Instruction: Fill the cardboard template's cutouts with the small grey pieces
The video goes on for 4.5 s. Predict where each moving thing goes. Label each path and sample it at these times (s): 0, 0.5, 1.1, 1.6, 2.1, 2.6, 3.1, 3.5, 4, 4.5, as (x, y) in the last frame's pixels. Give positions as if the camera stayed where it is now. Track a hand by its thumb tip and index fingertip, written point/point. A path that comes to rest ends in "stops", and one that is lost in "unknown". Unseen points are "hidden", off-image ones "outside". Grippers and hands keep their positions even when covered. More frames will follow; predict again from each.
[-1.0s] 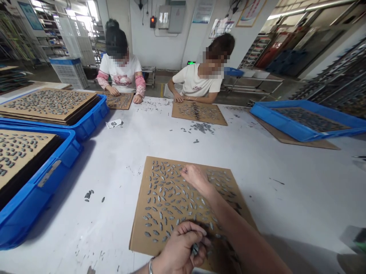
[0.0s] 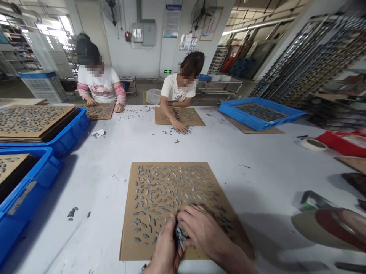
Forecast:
small grey piece: hidden hidden hidden hidden hidden hidden hidden (213, 198) (192, 171) (180, 162)
left hand: (176, 213)/(182, 219) (176, 210)/(185, 216) (174, 210)/(183, 219) (173, 209)/(183, 216) (175, 210)/(184, 219) (171, 207)/(182, 215) (178, 215)/(184, 219) (189, 226)/(185, 220) (191, 233)/(185, 227) (184, 219)/(182, 225)
right hand: (183, 221)/(181, 227) (187, 201)/(184, 205) (181, 172)/(178, 174) (182, 206)/(180, 213) (176, 169)/(177, 174) (177, 175)/(174, 176) (185, 232)/(182, 235) (217, 202)/(211, 202) (196, 172)/(190, 171) (181, 164)/(178, 166)

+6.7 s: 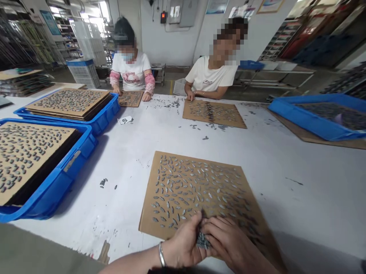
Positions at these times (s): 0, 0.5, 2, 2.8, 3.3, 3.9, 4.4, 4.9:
handful of small grey pieces: (202, 240) (202, 240) (199, 234) (181, 212) (139, 236) (128, 240) (140, 240) (149, 251)
small grey piece: hidden hidden hidden (233, 225) (205, 230) (187, 221) hidden hidden
left hand: (200, 208)/(213, 225) (199, 208)/(209, 225) (198, 205)/(209, 218) (186, 203)/(184, 202) (141, 223)/(143, 219) (131, 228)/(133, 222) (143, 225)/(146, 227) (156, 233)/(158, 236)
right hand: (208, 232)/(202, 238) (208, 235)/(200, 236) (205, 228)/(197, 230) (237, 228)/(232, 224) (213, 233)/(207, 232) (193, 226)/(187, 226) (181, 246)/(179, 253) (205, 245)/(201, 249)

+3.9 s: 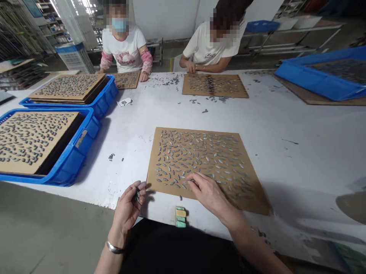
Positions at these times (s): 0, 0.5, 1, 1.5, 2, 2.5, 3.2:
handful of small grey pieces: (137, 196) (146, 193) (154, 199) (154, 193) (145, 188) hidden hidden
left hand: (138, 188)/(140, 183) (148, 183)/(151, 185) (158, 186)/(161, 190) (161, 186)/(159, 182) (153, 179)/(152, 180) (159, 168)/(158, 173) (161, 167)/(163, 169)
right hand: (191, 182)/(186, 183) (181, 198)/(180, 203) (200, 194)/(197, 198) (203, 190)/(197, 191) (202, 192)/(199, 191) stops

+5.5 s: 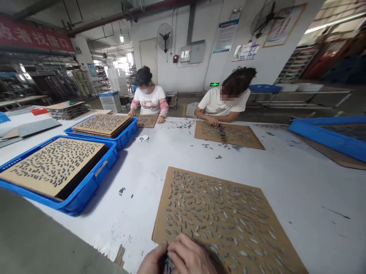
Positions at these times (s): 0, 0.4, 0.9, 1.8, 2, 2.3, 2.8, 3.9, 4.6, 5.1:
handful of small grey pieces: hidden hidden hidden hidden hidden (139, 247) (144, 259) (152, 262) (175, 265) (192, 272)

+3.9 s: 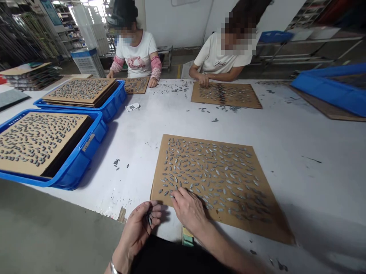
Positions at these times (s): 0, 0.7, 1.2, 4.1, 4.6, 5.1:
handful of small grey pieces: (149, 218) (169, 217) (185, 219) hidden hidden (187, 200)
left hand: (152, 203)/(158, 202) (172, 200)/(176, 198) (188, 200)/(192, 202) unknown
right hand: (175, 196)/(171, 197) (173, 217)/(175, 218) (190, 216)/(188, 217) (257, 177)/(256, 180) (255, 177)/(253, 179) (232, 187)/(227, 187)

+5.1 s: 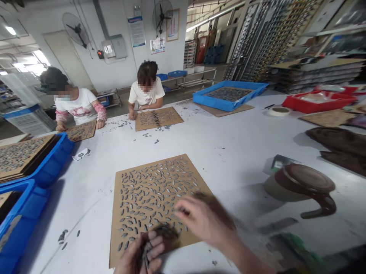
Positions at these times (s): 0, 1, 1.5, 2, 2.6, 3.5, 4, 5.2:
handful of small grey pieces: (146, 252) (144, 266) (116, 254) (106, 211) (118, 209) (120, 212) (120, 212) (128, 216)
left hand: (147, 233)/(155, 233) (146, 240)/(148, 243) (117, 244)/(116, 236) (104, 193)/(108, 202) (118, 198)/(118, 200) (121, 198)/(120, 201) (121, 198)/(120, 201) (134, 204)/(135, 208)
right hand: (178, 211)/(176, 213) (160, 238)/(158, 244) (166, 208)/(166, 211) (141, 177)/(140, 179) (140, 178)/(140, 180) (141, 181)/(141, 182) (140, 178)/(142, 184) (145, 192)/(144, 193)

